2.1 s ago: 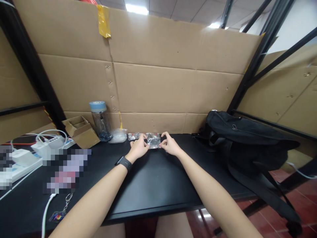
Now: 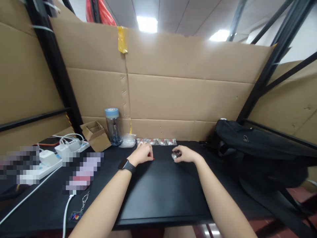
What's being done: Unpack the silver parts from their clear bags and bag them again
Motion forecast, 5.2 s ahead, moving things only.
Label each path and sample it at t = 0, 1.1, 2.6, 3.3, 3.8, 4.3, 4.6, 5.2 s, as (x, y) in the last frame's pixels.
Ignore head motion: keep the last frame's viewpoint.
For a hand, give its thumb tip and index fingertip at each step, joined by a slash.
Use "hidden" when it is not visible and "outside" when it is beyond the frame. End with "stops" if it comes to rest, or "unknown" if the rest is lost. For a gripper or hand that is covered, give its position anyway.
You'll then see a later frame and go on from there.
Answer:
silver metal disc: (176, 155) (167, 144) (160, 144) (163, 156) (166, 158) stops
silver metal disc: hidden hidden hidden hidden (175, 154) (170, 147) (161, 147) (159, 149)
small red pin: hidden (157, 148) (158, 148) (165, 158) (167, 161) (167, 161) hidden hidden
left hand: (153, 158)/(153, 158) (157, 148)/(158, 148) (157, 149)/(159, 150) (155, 155)/(158, 151) (153, 155)/(154, 156) (155, 149)/(155, 150) stops
right hand: (175, 160)/(173, 151) (167, 151)/(166, 141) (162, 150)/(161, 151) (165, 157)/(166, 158) (178, 160)/(174, 154) (172, 153)/(169, 145) (162, 154)/(161, 144) (159, 155)/(160, 148)

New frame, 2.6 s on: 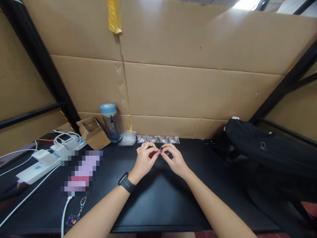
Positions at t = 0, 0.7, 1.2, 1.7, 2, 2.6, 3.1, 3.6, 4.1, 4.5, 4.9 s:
silver metal disc: (161, 151) (164, 164) (167, 166) (167, 166) (167, 166) (167, 166) (167, 166) (167, 166) (167, 166) (166, 166) (166, 151)
silver metal disc: hidden hidden (178, 156) (172, 150) (162, 151) (159, 153) (161, 154) (161, 156) (161, 165) (161, 161) (158, 155)
small red pin: (159, 151) (166, 161) (169, 164) (169, 164) hidden hidden hidden hidden hidden hidden hidden
small red pin: hidden hidden hidden (156, 151) (157, 151) (157, 153) (160, 154) (158, 158) hidden hidden hidden
left hand: (158, 153)/(160, 154) (156, 158)/(159, 153) (154, 157)/(154, 158) (156, 152)/(156, 152) (156, 151)/(158, 152) (157, 153)/(158, 153) (159, 153)/(159, 154) (157, 150)/(160, 151) (161, 162)/(162, 162) (158, 158)/(159, 161) (156, 154)/(156, 156)
right hand: (163, 155)/(162, 156) (166, 161)/(168, 162) (180, 163)/(176, 155) (174, 157)/(171, 148) (163, 159)/(163, 148) (159, 161)/(162, 151) (162, 159)/(161, 158) (163, 158)/(163, 161) (165, 161)/(165, 161) (170, 165)/(166, 166) (168, 152)/(168, 153)

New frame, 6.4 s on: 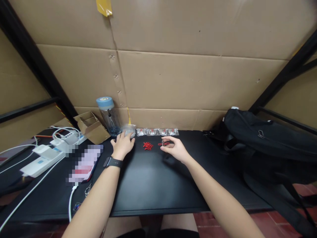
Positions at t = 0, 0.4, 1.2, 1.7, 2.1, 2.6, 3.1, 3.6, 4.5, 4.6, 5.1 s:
silver metal disc: (163, 142) (163, 142) (179, 133) (176, 146) (175, 155) (173, 155) (171, 155) hidden hidden hidden hidden
silver metal disc: (161, 142) (162, 142) (177, 133) (174, 147) (173, 156) (171, 156) (170, 156) hidden hidden hidden hidden
small clear plastic bag: hidden (127, 134) (165, 148) (165, 150) (164, 147) (163, 147) (164, 147) (162, 145) (163, 148) (163, 148) (164, 145)
left hand: (134, 138)/(133, 134) (133, 141)/(134, 139) (163, 154)/(169, 146) (166, 161)/(169, 162) (165, 162)/(169, 155) (166, 160)/(170, 154) (167, 161)/(169, 154) (166, 161)/(168, 152) (161, 156)/(161, 143) (161, 155)/(161, 144) (155, 149)/(161, 145)
right hand: (161, 148)/(161, 139) (162, 148)/(162, 140) (175, 138)/(176, 130) (175, 153)/(173, 146) (176, 163)/(177, 157) (173, 162)/(173, 156) (170, 162)/(171, 158) (167, 158)/(168, 152) (163, 146)/(167, 141) (164, 145)/(167, 142) (174, 148)/(170, 143)

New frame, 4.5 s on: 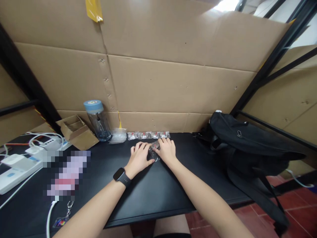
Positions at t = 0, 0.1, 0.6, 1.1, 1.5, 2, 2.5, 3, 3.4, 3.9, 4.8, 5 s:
small clear plastic bag: (155, 151) (155, 151) (154, 149) (153, 147) (155, 146) (155, 151) (154, 147) (139, 140) (136, 141) stops
silver metal disc: hidden hidden hidden hidden hidden hidden hidden hidden (167, 149) (167, 149) (155, 148) (154, 146)
left hand: (153, 159)/(153, 146) (152, 158)/(153, 147) (146, 152)/(153, 148) (150, 150)/(149, 146) (149, 147)/(150, 143) (152, 157)/(153, 151) (151, 149)/(151, 147) (133, 141)/(134, 140) (136, 145)/(135, 139) (141, 150)/(142, 151) (149, 150)/(149, 150) (149, 147)/(150, 146)
right hand: (155, 149)/(159, 143) (156, 148)/(159, 145) (166, 150)/(162, 146) (160, 147)/(161, 147) (161, 149)/(159, 144) (160, 155)/(157, 151) (158, 144)/(159, 150) (160, 144)/(162, 147) (165, 153)/(163, 145) (169, 154)/(164, 149) (156, 154)/(154, 144) (154, 154)/(154, 143)

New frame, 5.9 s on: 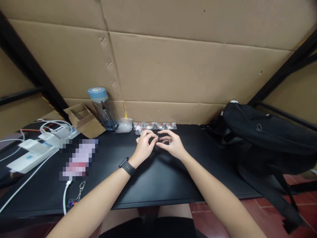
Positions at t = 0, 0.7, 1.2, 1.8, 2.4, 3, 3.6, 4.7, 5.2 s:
silver metal disc: (158, 138) (159, 137) (161, 145) (164, 147) stops
silver metal disc: hidden hidden hidden (173, 142) (173, 141) (172, 142) (173, 142) (174, 139) (168, 134)
small clear plastic bag: hidden hidden hidden hidden hidden (125, 131) (126, 124) (165, 134) hidden
small red pin: (156, 138) (158, 137) (163, 144) (166, 145) (166, 145) (166, 145) (166, 145) (166, 145) hidden
left hand: (156, 138)/(157, 139) (157, 138)/(158, 139) (149, 139)/(154, 137) (135, 134)/(138, 129) (122, 130)/(123, 130) (125, 134)/(129, 131) (124, 126)/(126, 126) (146, 146)/(148, 145) (152, 138)/(151, 139)
right hand: (158, 145)/(159, 134) (161, 139)/(160, 141) (164, 141)/(165, 143) (174, 146)/(170, 140) (173, 146)/(171, 142) (172, 147)/(170, 143) (173, 148)/(170, 143) (175, 144)/(172, 138) (168, 141)/(166, 132)

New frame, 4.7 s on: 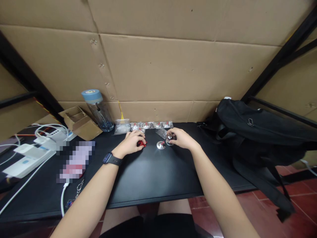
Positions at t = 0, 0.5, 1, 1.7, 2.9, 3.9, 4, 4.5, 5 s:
silver metal disc: (170, 137) (163, 133) (155, 136) (153, 137) (156, 138) (155, 146) (154, 146) (152, 139) (157, 140)
small clear plastic bag: (161, 133) hidden hidden hidden hidden (163, 135) (164, 133) (158, 138) (160, 140)
small red pin: hidden (147, 137) (151, 137) (151, 139) (155, 138) (155, 142) (154, 142) (150, 138) (154, 138)
left hand: (143, 146)/(145, 145) (148, 137)/(148, 138) (152, 137)/(153, 137) (150, 137)/(151, 137) (154, 140)/(156, 137) (155, 144)/(154, 145) (154, 144)/(154, 144) (151, 138)/(150, 138) (154, 139)/(154, 139)
right hand: (171, 142)/(168, 136) (164, 139)/(162, 131) (155, 143)/(155, 132) (153, 144)/(154, 132) (158, 140)/(158, 142) (160, 138)/(158, 135) (163, 137)/(161, 132) (159, 141)/(154, 140) (154, 146)/(154, 138)

